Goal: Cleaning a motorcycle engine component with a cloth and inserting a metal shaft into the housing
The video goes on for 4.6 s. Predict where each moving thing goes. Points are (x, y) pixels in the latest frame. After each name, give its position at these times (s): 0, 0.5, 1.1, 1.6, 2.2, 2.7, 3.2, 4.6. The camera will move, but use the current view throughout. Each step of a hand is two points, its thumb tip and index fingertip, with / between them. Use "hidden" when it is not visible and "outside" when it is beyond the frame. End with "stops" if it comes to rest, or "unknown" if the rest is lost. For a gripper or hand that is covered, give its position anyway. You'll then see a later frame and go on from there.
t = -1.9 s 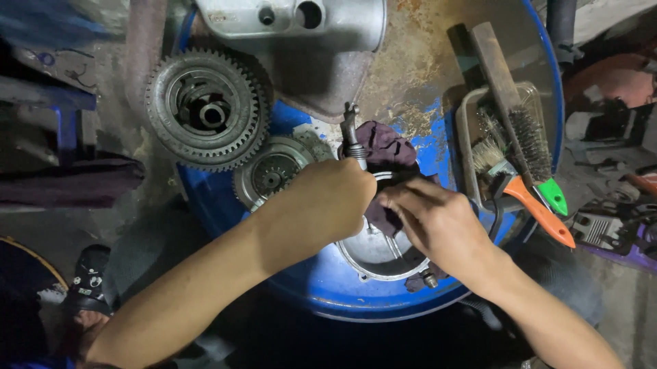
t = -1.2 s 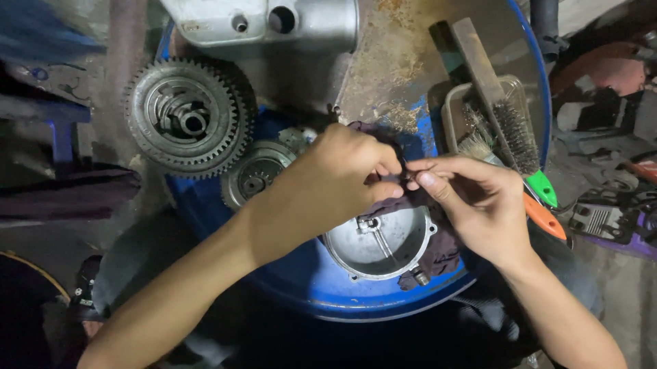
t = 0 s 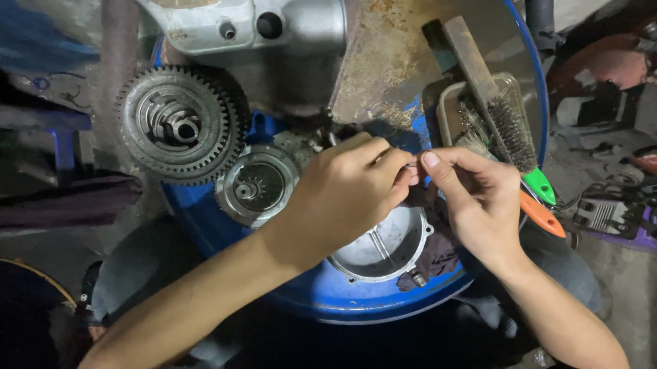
short thin metal wire: (414, 164) (412, 163) (410, 180) (408, 179) (423, 179) (430, 185) (425, 159) (427, 159)
left hand: (409, 166)/(394, 173) (390, 174)/(381, 185) (392, 192)/(379, 199) (390, 187)/(387, 182) (406, 185)/(392, 198) (407, 170)/(394, 196) (399, 160)/(412, 156) (391, 159)/(410, 156)
right hand: (426, 158)/(414, 169) (427, 157)/(422, 168) (418, 164)/(418, 175) (418, 164)/(415, 172) (430, 170)/(438, 183) (433, 165)/(443, 205) (442, 147)/(438, 178) (452, 145)/(458, 179)

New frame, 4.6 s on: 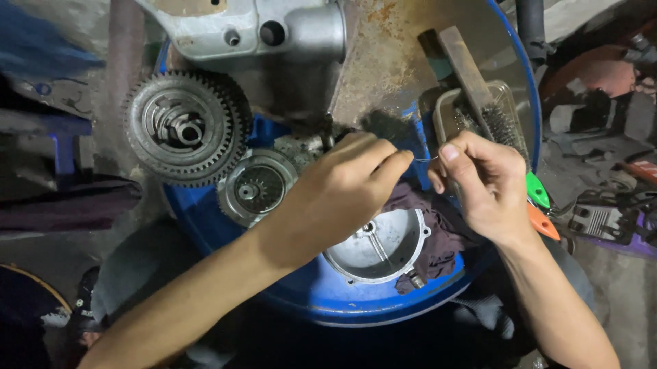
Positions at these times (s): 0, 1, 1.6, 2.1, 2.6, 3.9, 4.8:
dark purple cloth: (414, 199) (414, 199) (414, 199) (379, 175) (379, 174) (377, 182) (377, 179)
left hand: (388, 159)/(406, 156) (407, 162)/(380, 182) (387, 171)/(373, 159) (346, 172)/(355, 169) (347, 166)/(358, 161) (348, 174)/(354, 176) (347, 174)/(356, 175)
right hand: (447, 147)/(452, 180) (432, 147)/(426, 182) (440, 145)/(436, 178) (377, 191)/(378, 203) (367, 204)/(369, 208) (373, 219)/(386, 230) (373, 220)/(387, 228)

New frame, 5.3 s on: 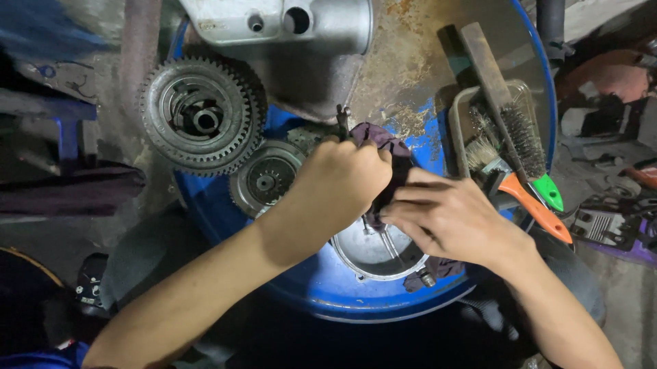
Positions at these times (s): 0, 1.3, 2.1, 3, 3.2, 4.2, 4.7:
round silver engine cover with spring-loaded shaft: (382, 231) (380, 229) (383, 228) (382, 227) (382, 228) (396, 234) (409, 250)
dark purple cloth: (396, 178) (392, 178) (399, 179) (393, 177) (393, 178) (404, 208) (420, 215)
left hand: (363, 168)/(372, 173) (354, 168)/(352, 189) (325, 134)/(346, 141) (337, 132)/(347, 140) (333, 127)/(347, 133) (411, 148)/(431, 136) (437, 141)/(450, 101)
right hand: (385, 214)/(402, 226) (389, 222)/(401, 226) (395, 232)/(398, 233) (392, 211)/(391, 208) (390, 218)/(382, 215) (413, 231)/(401, 222) (422, 243)/(407, 231)

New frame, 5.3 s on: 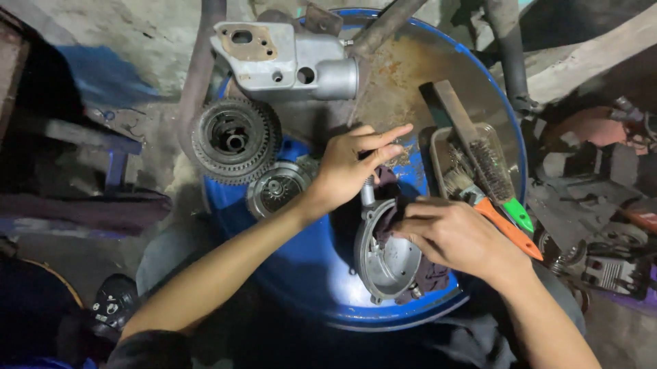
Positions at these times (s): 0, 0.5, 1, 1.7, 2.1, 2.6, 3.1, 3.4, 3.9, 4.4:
round silver engine cover with spring-loaded shaft: (388, 249) (382, 258) (388, 258) (388, 268) (388, 261) (389, 261) (386, 259) stops
dark purple cloth: (394, 213) (384, 231) (403, 213) (388, 213) (396, 213) (386, 201) (402, 209) (389, 202) (394, 207) (404, 211)
left hand: (399, 147)/(402, 126) (390, 149)/(397, 129) (375, 151)/(378, 128) (381, 162)/(386, 141) (378, 156)/(382, 135) (381, 163)/(385, 138) stops
right hand: (400, 234)/(409, 243) (384, 247)/(376, 250) (383, 262)/(394, 269) (380, 251)/(379, 252) (383, 259)/(384, 258) (385, 248)/(380, 251) (384, 267)/(386, 270) (393, 253)/(378, 253) (383, 264)/(381, 271) (383, 265)/(386, 269)

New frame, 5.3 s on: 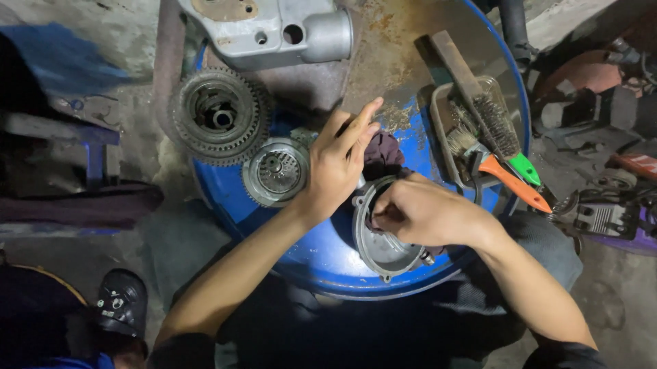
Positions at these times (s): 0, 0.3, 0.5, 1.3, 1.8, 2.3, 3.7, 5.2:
dark purple cloth: (390, 172) (388, 170) (392, 174) (401, 179) (404, 181) (407, 185) (406, 182) (405, 180)
right hand: (379, 224)/(379, 225) (386, 218)/(382, 219) (376, 222)/(378, 224) (389, 229)/(395, 234) (378, 231)/(386, 235) (372, 235)/(379, 230) (375, 219)/(378, 219) (374, 220)/(372, 220)

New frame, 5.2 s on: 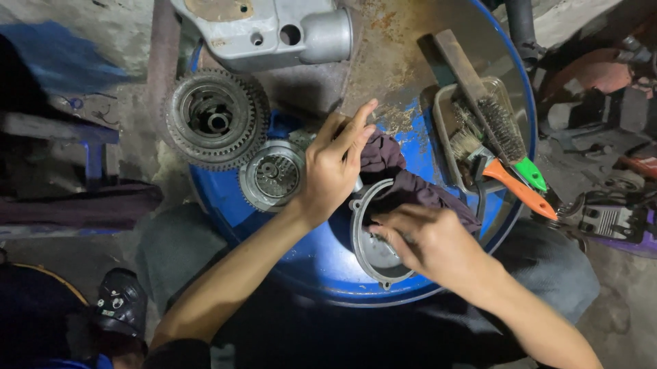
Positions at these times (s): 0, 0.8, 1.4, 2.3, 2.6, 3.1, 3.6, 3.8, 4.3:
right hand: (374, 230)/(372, 229) (376, 230)/(370, 229) (374, 221)/(376, 226) (385, 232)/(387, 240) (405, 209)/(402, 205) (390, 219)/(388, 222) (389, 221)/(396, 231) (386, 215)/(385, 222) (379, 223)/(380, 224)

